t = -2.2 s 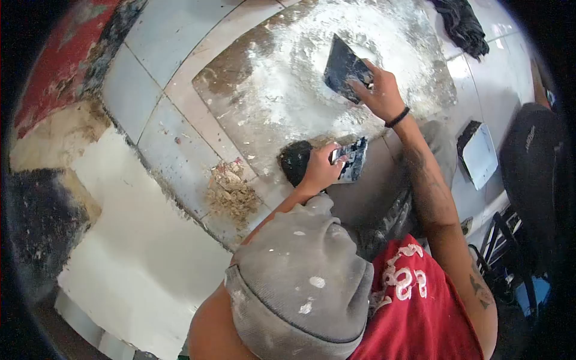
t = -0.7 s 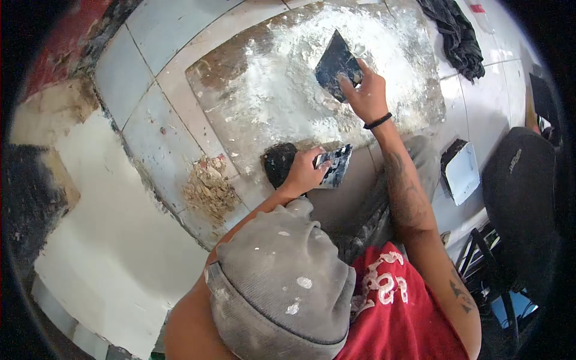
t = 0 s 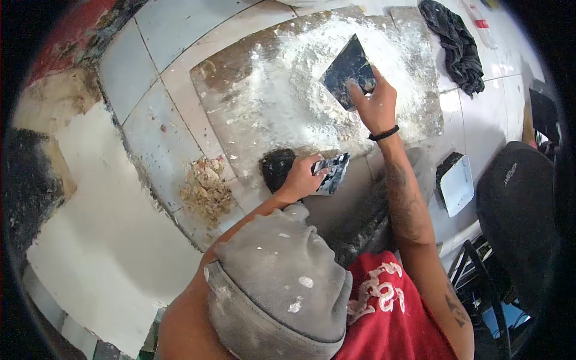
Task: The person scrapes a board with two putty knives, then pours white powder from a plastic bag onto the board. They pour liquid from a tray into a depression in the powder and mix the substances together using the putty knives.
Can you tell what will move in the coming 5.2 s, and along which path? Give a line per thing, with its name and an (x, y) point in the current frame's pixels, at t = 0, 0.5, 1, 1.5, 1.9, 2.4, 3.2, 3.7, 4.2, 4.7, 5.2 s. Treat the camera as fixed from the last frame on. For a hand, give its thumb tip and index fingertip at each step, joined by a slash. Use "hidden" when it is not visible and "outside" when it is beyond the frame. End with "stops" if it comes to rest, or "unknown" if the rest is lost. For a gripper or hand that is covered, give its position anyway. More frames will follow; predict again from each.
dark wide putty knife: (348, 73) (340, 66) (349, 73) (356, 69) (333, 77) (330, 77) (340, 68) (339, 78) (363, 70) (352, 79) (371, 64)
right hand: (351, 82)/(363, 69) (342, 73)/(351, 69) (349, 83)/(366, 70) (371, 83)/(372, 75) (364, 82)/(340, 72) (360, 82)/(338, 74) (366, 76)/(348, 67) (364, 88)/(348, 76) (377, 80)/(372, 72) (368, 91)/(360, 81) (383, 79)/(382, 68)

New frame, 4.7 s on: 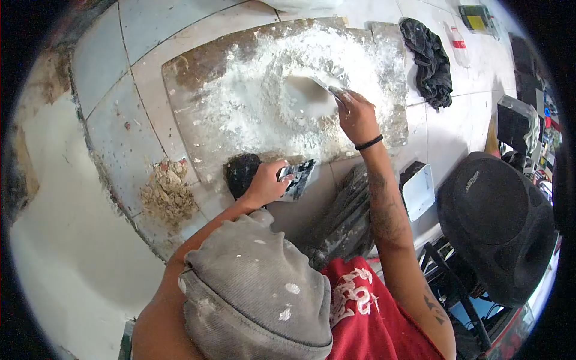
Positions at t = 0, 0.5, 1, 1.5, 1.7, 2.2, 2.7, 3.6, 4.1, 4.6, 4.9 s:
dark wide putty knife: (328, 88) (349, 76) (338, 87) (338, 79) (337, 76) (318, 88) (323, 77) (336, 82) (364, 94) (340, 97) (363, 100)
plaster-stained putty knife: (296, 178) (296, 179) (297, 179) (297, 178) (296, 178) (297, 177) (295, 182) (297, 181) (308, 127) (326, 85) (313, 84)
left hand: (292, 176)/(287, 165) (291, 177)/(287, 166) (292, 177)/(288, 168) (291, 175)/(286, 165) (291, 175)/(286, 164) (289, 178)/(284, 164) (287, 177)/(281, 165) (293, 180)/(289, 168) (304, 127)/(296, 119) (322, 90)/(318, 84) (313, 77)/(305, 70)
right hand: (341, 101)/(335, 91) (359, 91)/(359, 81) (348, 100)/(342, 89) (352, 93)/(345, 83) (344, 83)/(336, 74) (340, 105)/(325, 91) (340, 99)/(331, 88) (351, 99)/(346, 86) (367, 104)/(367, 103) (334, 116)/(343, 104) (356, 118)/(369, 107)

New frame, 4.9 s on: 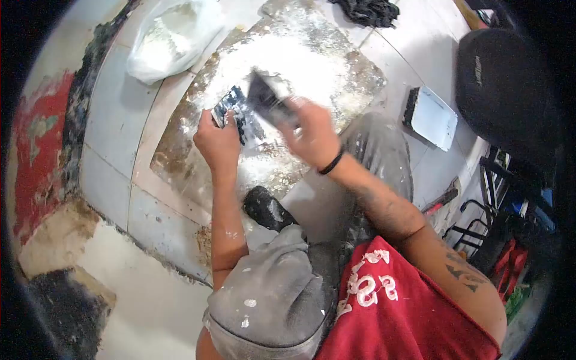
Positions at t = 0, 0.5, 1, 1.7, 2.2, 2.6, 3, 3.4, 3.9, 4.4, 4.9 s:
dark wide putty knife: (270, 101) (314, 68) (285, 111) (328, 58) (311, 54) (295, 51) (285, 51) (281, 58) (266, 42) (253, 53) (240, 58)
plaster-stained putty knife: (238, 115) (241, 124) (235, 131) (276, 175) (296, 189) stops
left hand: (232, 111)/(223, 111) (232, 119)/(220, 121) (217, 123)/(213, 121) (263, 170)/(259, 167) (288, 186)/(283, 184) (288, 186)/(282, 182) (288, 186)/(279, 181) (289, 188)/(281, 183) (291, 188)/(280, 180) (290, 191)/(282, 184) (290, 195)/(282, 185)
right hand: (277, 120)/(281, 101) (320, 78)/(322, 73) (292, 118)/(279, 107) (340, 50)/(339, 53) (314, 41)/(320, 31) (293, 41)/(297, 30) (278, 40)/(279, 31) (279, 43)/(278, 31) (252, 33)/(255, 23) (238, 43)/(238, 34) (225, 49)/(227, 41)

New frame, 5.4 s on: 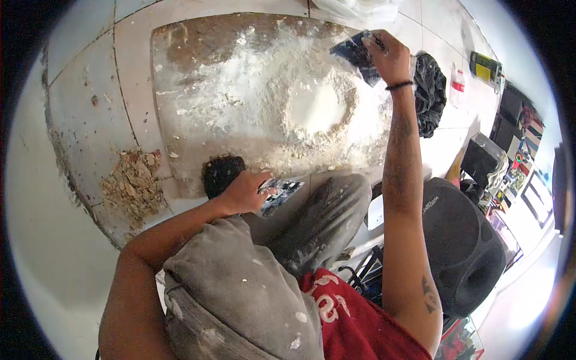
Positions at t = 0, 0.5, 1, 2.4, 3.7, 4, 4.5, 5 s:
dark wide putty knife: (358, 57) (322, 42) (323, 42) (310, 58) (364, 118) (368, 120) (352, 147) (342, 140)
right hand: (366, 40)/(371, 35) (324, 24)/(329, 12) (328, 26)/(330, 14) (325, 45)/(310, 34) (381, 113)/(382, 116) (386, 116)/(388, 121) (362, 150)/(370, 148) (350, 141)/(357, 137)

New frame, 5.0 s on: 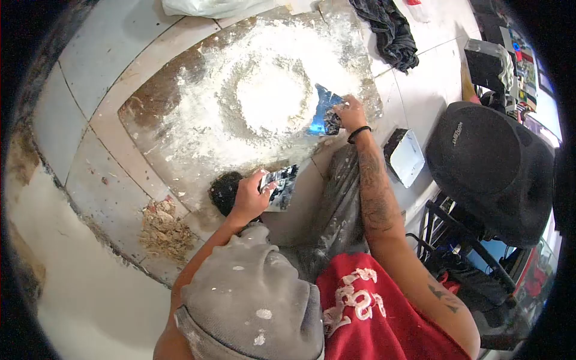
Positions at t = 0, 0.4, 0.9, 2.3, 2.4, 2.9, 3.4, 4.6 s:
dark wide putty knife: (325, 112) (332, 105) (335, 125) (312, 133) (315, 131) (316, 124) (315, 118) (331, 98)
plaster-stained putty knife: (279, 187) (281, 187) (278, 188) (275, 186) (275, 186) (275, 186) (275, 185) (246, 154)
left hand: (275, 185)/(267, 176) (274, 185)/(266, 175) (274, 182)/(266, 176) (266, 181)/(262, 177) (266, 179)/(260, 175) (267, 180)/(259, 174) (267, 179)/(260, 172) (236, 155)/(230, 149)
right hand: (332, 108)/(338, 101) (343, 99)/(351, 93) (349, 120)/(354, 110) (327, 135)/(328, 127) (326, 132)/(328, 124) (331, 125)/(333, 117) (332, 119)/(337, 106) (347, 105)/(350, 96)

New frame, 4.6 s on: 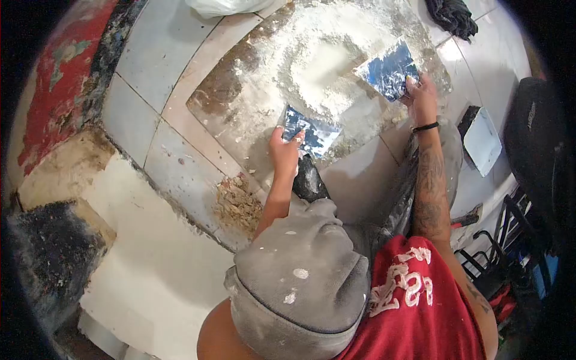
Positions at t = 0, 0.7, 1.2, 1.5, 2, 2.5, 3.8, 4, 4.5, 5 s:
dark wide putty knife: (389, 71) (390, 70) (391, 69) (390, 70) (390, 76) (341, 92) (373, 60) (337, 87) (348, 60) (410, 63)
plaster-stained putty knife: (311, 133) (310, 122) (302, 103) (301, 89) (314, 69) (299, 80) (319, 75) (308, 78) (330, 119) (261, 104)
left hand: (300, 134)/(294, 128) (299, 119)/(292, 114) (291, 94)/(279, 91) (295, 79)/(288, 79) (309, 65)/(299, 71) (294, 75)/(288, 78) (321, 97)/(320, 88) (332, 115)/(335, 105) (337, 145)/(336, 135) (243, 101)/(242, 106)
right hand: (407, 78)/(409, 68) (407, 77)/(407, 67) (409, 77)/(408, 69) (408, 77)/(409, 68) (408, 78)/(412, 64) (351, 79)/(348, 61) (396, 75)/(383, 41) (370, 102)/(350, 90) (373, 66)/(362, 56) (417, 56)/(418, 53)

